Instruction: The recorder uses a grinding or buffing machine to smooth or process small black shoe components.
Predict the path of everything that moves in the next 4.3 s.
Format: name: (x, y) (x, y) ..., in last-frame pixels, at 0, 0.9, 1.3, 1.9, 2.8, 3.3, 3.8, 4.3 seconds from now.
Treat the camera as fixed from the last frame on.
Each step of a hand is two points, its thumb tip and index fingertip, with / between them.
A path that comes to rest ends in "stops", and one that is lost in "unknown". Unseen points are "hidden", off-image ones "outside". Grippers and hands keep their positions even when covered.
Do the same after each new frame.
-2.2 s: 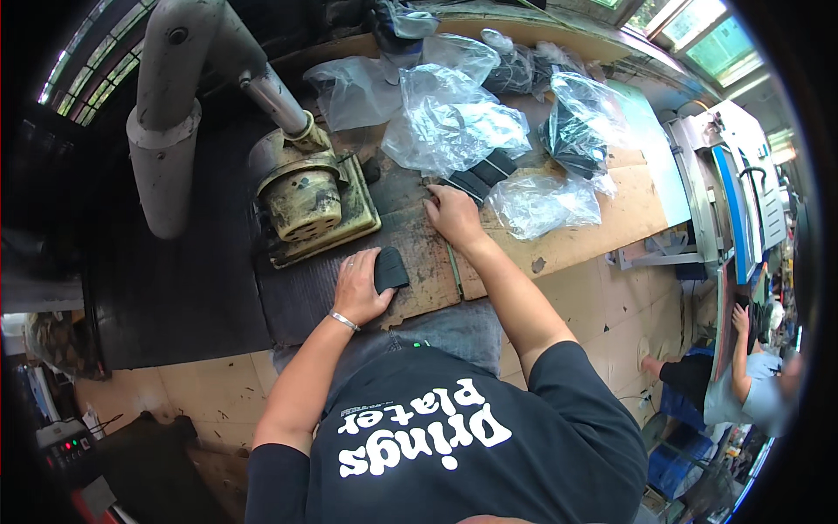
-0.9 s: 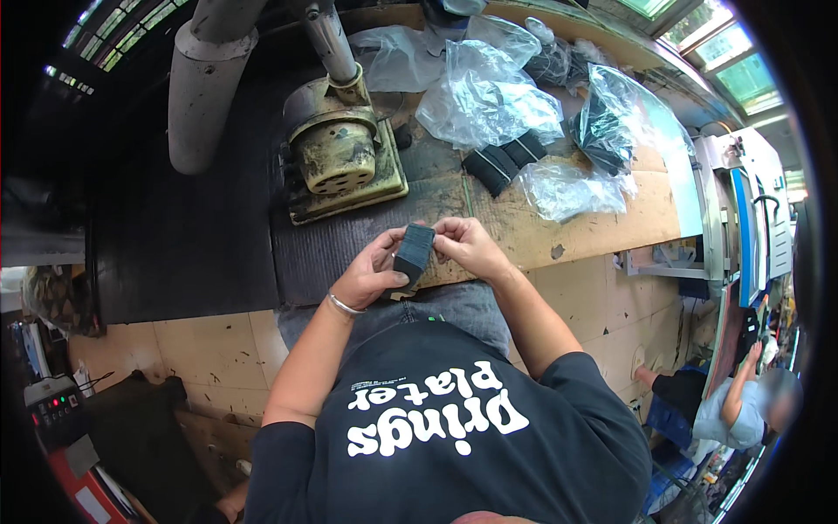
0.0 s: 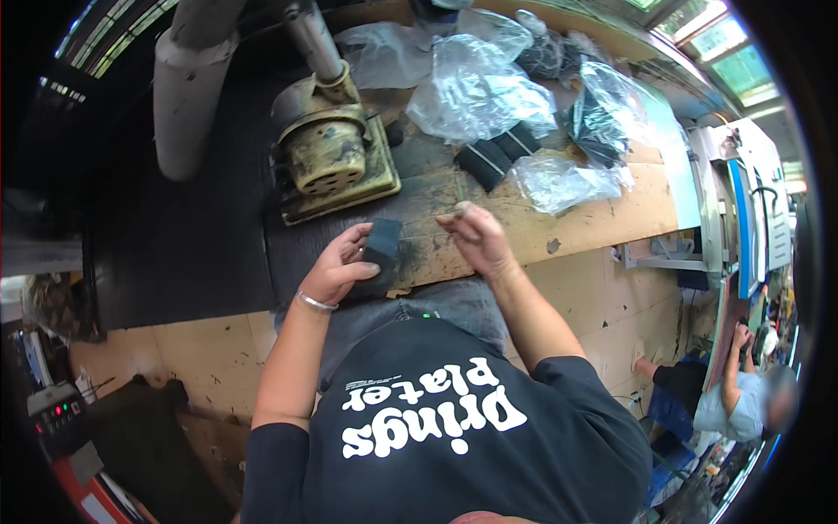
stack of black shoe pieces: (381, 245) (364, 216) (400, 254) (348, 236) (158, 243) (159, 251) stops
stack of black shoe pieces: (483, 164) (483, 164) (483, 164) (483, 164) (482, 169) (445, 206) (388, 242) (381, 241)
thin rubber band: (449, 227) (413, 238) (388, 236) (355, 234) hidden hidden hidden hidden
thin rubber band: (486, 161) (486, 161) (486, 161) (486, 161) (462, 189) (447, 208) (382, 244) (373, 236)
left hand: (375, 274)/(385, 228) (378, 224)/(365, 209) (399, 273)/(394, 227) (371, 251)/(335, 214) (171, 247)/(145, 242) (257, 255)/(218, 219) (393, 271)/(366, 215) (397, 266)/(360, 216)
right hand: (460, 211)/(450, 210) (426, 269)/(423, 220) (391, 219)/(391, 206) (402, 253)/(393, 265) (503, 167)/(479, 141) (456, 210)/(457, 190) (395, 209)/(400, 221) (380, 244)/(391, 239)

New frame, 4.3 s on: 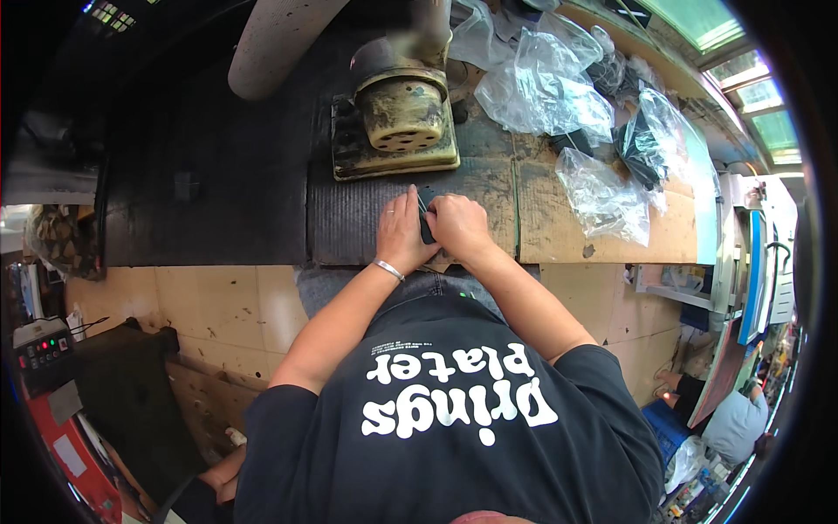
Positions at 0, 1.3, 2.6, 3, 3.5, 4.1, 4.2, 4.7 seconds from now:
stack of black shoe pieces: (427, 215) (442, 220) (443, 215) (446, 203) (445, 204) (445, 225) (433, 237) (368, 221)
thin rubber band: (423, 207) (534, 158) stops
left hand: (438, 242)/(411, 186) (434, 249)/(434, 189) (435, 248)/(437, 189) (437, 232)/(436, 184) (444, 233)/(432, 179) (435, 245)/(428, 187) (421, 255)/(419, 200) (366, 238)/(353, 203)
right hand: (427, 217)/(437, 214) (522, 168)/(529, 160) (455, 196)/(461, 192) (457, 234)/(460, 198) (453, 233)/(457, 198) (458, 243)/(457, 215) (447, 252)/(446, 222) (389, 238)/(379, 186)

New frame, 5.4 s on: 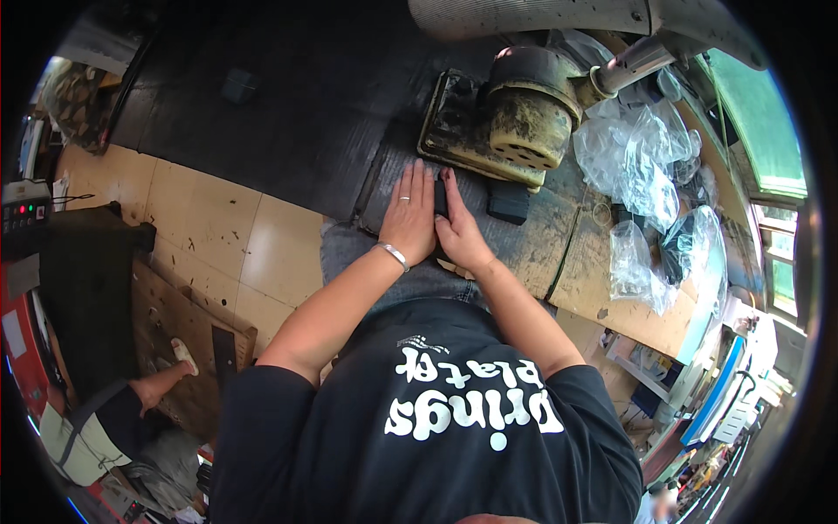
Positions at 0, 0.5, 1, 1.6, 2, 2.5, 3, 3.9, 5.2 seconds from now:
stack of black shoe pieces: (439, 198) (438, 194) (417, 181) (396, 112) (418, 33) (425, 36) (402, 14) (435, 53) (423, 61)
left hand: (429, 215)/(426, 172) (427, 217)/(419, 166) (414, 207)/(424, 193) (399, 128)/(407, 115) (434, 55)/(439, 44) (441, 48)/(444, 30) (413, 38)/(412, 20) (447, 71)/(442, 43) (430, 78)/(420, 49)
right hand: (445, 220)/(453, 170) (439, 212)/(456, 158) (427, 206)/(437, 166) (437, 225)/(446, 192) (439, 232)/(435, 212) (442, 232)/(437, 211) unknown

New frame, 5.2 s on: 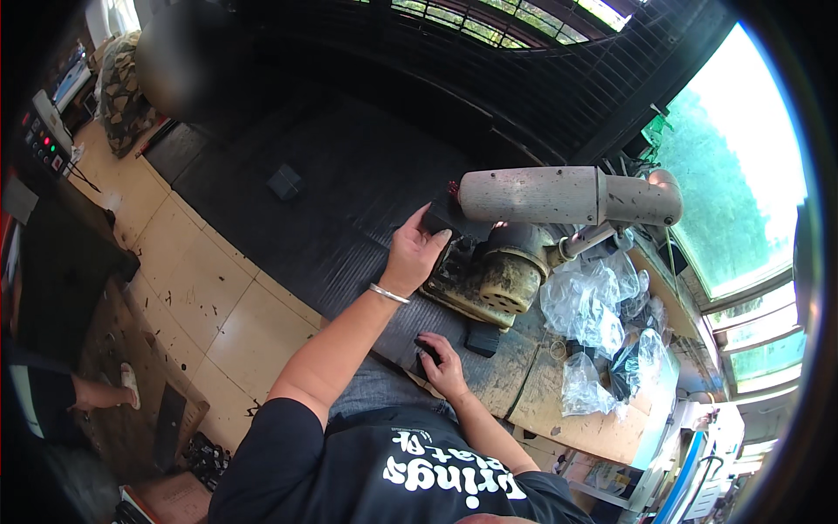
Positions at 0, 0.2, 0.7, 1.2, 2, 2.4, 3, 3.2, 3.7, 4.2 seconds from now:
stack of black shoe pieces: (443, 217) (434, 206) (452, 226) (429, 198) (428, 217) (424, 306) (413, 305) stops
stack of black shoe pieces: (482, 339) (482, 339) (482, 339) (482, 339) (482, 339) (482, 339) (482, 339) (482, 339) (482, 340) (471, 362)
left hand: (448, 234)/(445, 210) (439, 230)/(435, 201) (451, 243)/(453, 226) (433, 222)/(432, 204) (432, 243)/(433, 228) (421, 327)/(427, 312) (410, 320)/(419, 289) (426, 325)/(431, 285) (469, 351)/(480, 322) (451, 372)/(473, 343)

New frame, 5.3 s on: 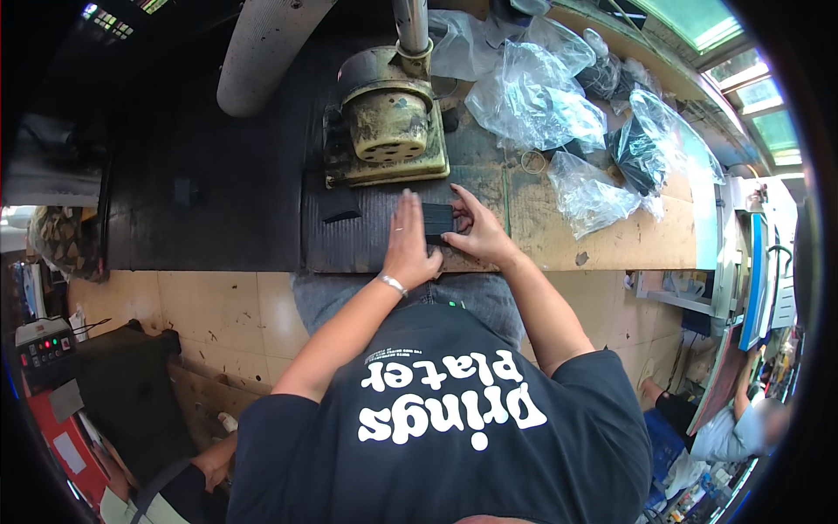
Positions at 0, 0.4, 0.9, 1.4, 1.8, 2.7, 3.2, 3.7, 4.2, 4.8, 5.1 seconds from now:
stack of black shoe pieces: (437, 220) (383, 205) (296, 172) (271, 107) (266, 105) (260, 108) (246, 107) (263, 116) (241, 116) (268, 124) (240, 121)
left hand: (432, 245)/(415, 197) (386, 233)/(391, 215) (304, 188)/(306, 174) (288, 113)/(288, 100) (286, 106)/(286, 93) (282, 114)/(282, 101) (272, 119)/(269, 104) (284, 124)/(281, 108) (266, 129)/(257, 112) (287, 136)/(282, 120) (266, 141)/(257, 123)
right hand: (446, 238)/(452, 185) (398, 226)/(399, 185) (357, 218)/(359, 172) (405, 244)/(400, 219) stops

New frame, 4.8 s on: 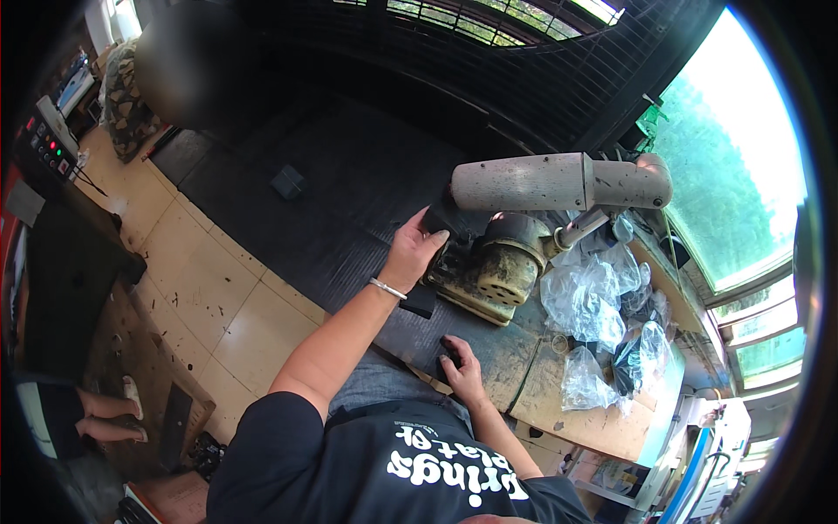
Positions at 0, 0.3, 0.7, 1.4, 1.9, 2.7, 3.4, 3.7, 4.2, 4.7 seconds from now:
stack of black shoe pieces: (419, 301) (419, 301) (419, 301) (419, 301) (419, 301) (424, 301) (496, 334) stops
stack of black shoe pieces: (443, 214) (428, 194) (440, 218) (423, 194) (431, 328) (419, 323) (486, 352) stops
left hand: (446, 232)/(449, 218) (432, 223)/(432, 204) (443, 241)/(444, 214) (422, 221)/(421, 203) (425, 345)/(431, 327) (409, 337)/(421, 288) (472, 363)/(491, 321) (469, 367)/(483, 325) (472, 365)/(486, 324) (473, 363)/(493, 325)
right hand: (444, 360)/(447, 340) (444, 360)/(447, 339) (444, 361)/(447, 340) (445, 361)/(449, 340) (435, 346)/(450, 312) (424, 341)/(442, 310) (484, 370)/(505, 342) unknown

